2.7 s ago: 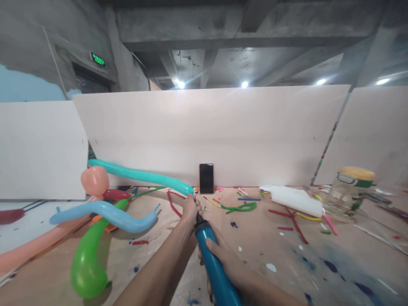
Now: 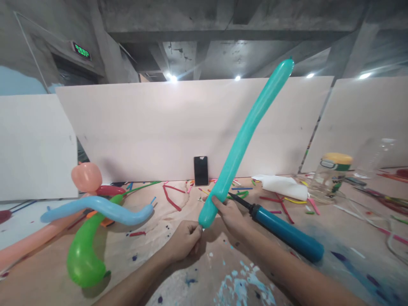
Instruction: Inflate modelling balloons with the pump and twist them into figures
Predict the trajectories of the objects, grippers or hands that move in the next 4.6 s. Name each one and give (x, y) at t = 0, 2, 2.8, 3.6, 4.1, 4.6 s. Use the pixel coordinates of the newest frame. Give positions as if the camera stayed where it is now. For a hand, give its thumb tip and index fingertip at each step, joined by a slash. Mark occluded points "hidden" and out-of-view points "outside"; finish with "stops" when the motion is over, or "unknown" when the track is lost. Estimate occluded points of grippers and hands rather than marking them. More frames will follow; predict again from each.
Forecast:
teal modelling balloon: (242, 140) (184, 160) (188, 159) (189, 155) (129, 197) (126, 198)
left hand: (204, 225)/(198, 245) (201, 192)/(200, 198) (204, 194)/(202, 199) (202, 195)/(199, 200) (126, 165)/(121, 169) (118, 166)/(114, 169)
right hand: (212, 196)/(206, 198) (191, 231)/(191, 240) (193, 230)/(190, 240) (193, 232)/(190, 243) (183, 272)/(185, 289) (190, 276)/(193, 292)

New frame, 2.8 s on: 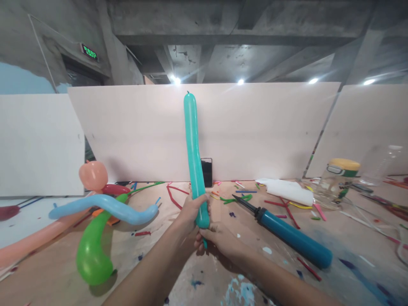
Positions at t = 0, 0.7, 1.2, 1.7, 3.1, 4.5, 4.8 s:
teal modelling balloon: (194, 160) (196, 156) (138, 197) (135, 197) (155, 191) hidden (174, 194)
left hand: (210, 195)/(207, 200) (209, 197)/(205, 201) (135, 165)/(130, 169) (127, 165)/(123, 168) (129, 163)/(133, 164) (198, 191)/(188, 179) (221, 198)/(222, 194)
right hand: (199, 231)/(196, 241) (200, 233)/(196, 244) (191, 273)/(193, 290) (198, 277)/(200, 294) (223, 240)/(223, 252) unknown

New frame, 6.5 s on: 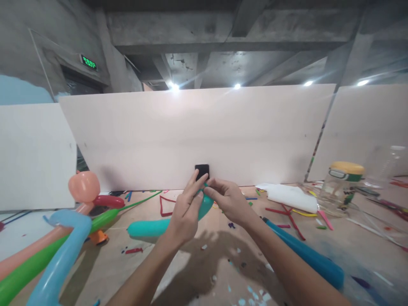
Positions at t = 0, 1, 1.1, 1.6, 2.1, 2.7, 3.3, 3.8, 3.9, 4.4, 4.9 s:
teal modelling balloon: (161, 228) (194, 218) (192, 220) (196, 216) (193, 218) (204, 257) (205, 258) (234, 258) (234, 258) (232, 261) (217, 266)
left hand: (202, 193)/(208, 175) (207, 182)/(209, 178) (208, 182)/(208, 179) (202, 183)/(206, 186) (201, 184)/(206, 181) (199, 187)/(207, 176) (197, 189)/(204, 189) (204, 196)/(210, 197) (204, 196)/(209, 191) (203, 194)/(205, 194) (189, 170)/(193, 170)
right hand: (206, 189)/(204, 194) (215, 182)/(219, 191) (214, 182)/(217, 191) (210, 188)/(208, 195) (210, 185)/(210, 194) (207, 186)/(202, 190) (208, 194)/(212, 199) (209, 208)/(209, 207) (208, 203)/(212, 205) (209, 197)/(212, 206) (203, 195)/(204, 202)

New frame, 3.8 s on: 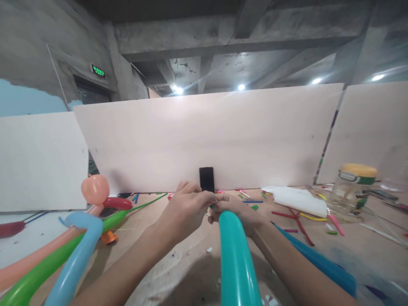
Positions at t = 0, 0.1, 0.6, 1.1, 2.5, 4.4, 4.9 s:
teal modelling balloon: (237, 262) (238, 262) (236, 264) (221, 269) (168, 178) (227, 181) (216, 218)
left hand: (208, 200)/(213, 201) (207, 199)/(212, 195) (206, 198)/(209, 198) (193, 174)/(197, 174) (193, 184)/(188, 180) (215, 222)/(217, 222) (227, 240)/(246, 248)
right hand: (212, 211)/(213, 210) (212, 207)/(216, 208) (212, 201)/(216, 209) (207, 199)/(208, 205) (207, 201)/(209, 206) (208, 205)/(213, 205) (223, 225)/(213, 208)

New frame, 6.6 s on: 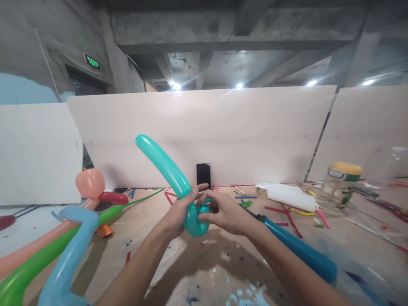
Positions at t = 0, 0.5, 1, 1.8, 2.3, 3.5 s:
teal modelling balloon: (182, 187) (189, 188) (198, 225) (215, 241) (217, 218) (193, 161)
left hand: (199, 187)/(208, 185) (205, 195)/(210, 198) (202, 228)/(201, 228) (202, 235)/(207, 228) (197, 206)/(205, 183) (206, 176)/(203, 171)
right hand: (200, 218)/(200, 208) (204, 203)/(200, 209) (198, 224)/(200, 225) (203, 217)/(205, 224) (205, 178)/(207, 189) (207, 170)/(206, 175)

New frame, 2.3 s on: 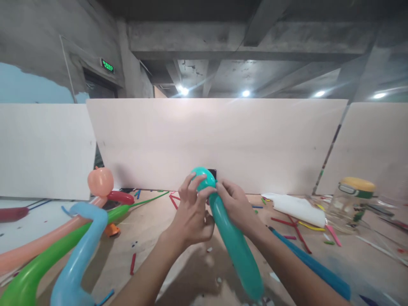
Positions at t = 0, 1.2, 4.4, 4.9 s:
teal modelling balloon: (226, 225) (205, 168) (205, 167) (214, 171)
left hand: (205, 212)/(215, 190) (217, 183)/(214, 178) (202, 177)/(204, 175) (209, 181)/(212, 177)
right hand: (214, 185)/(216, 195) (218, 177)/(216, 182) unknown

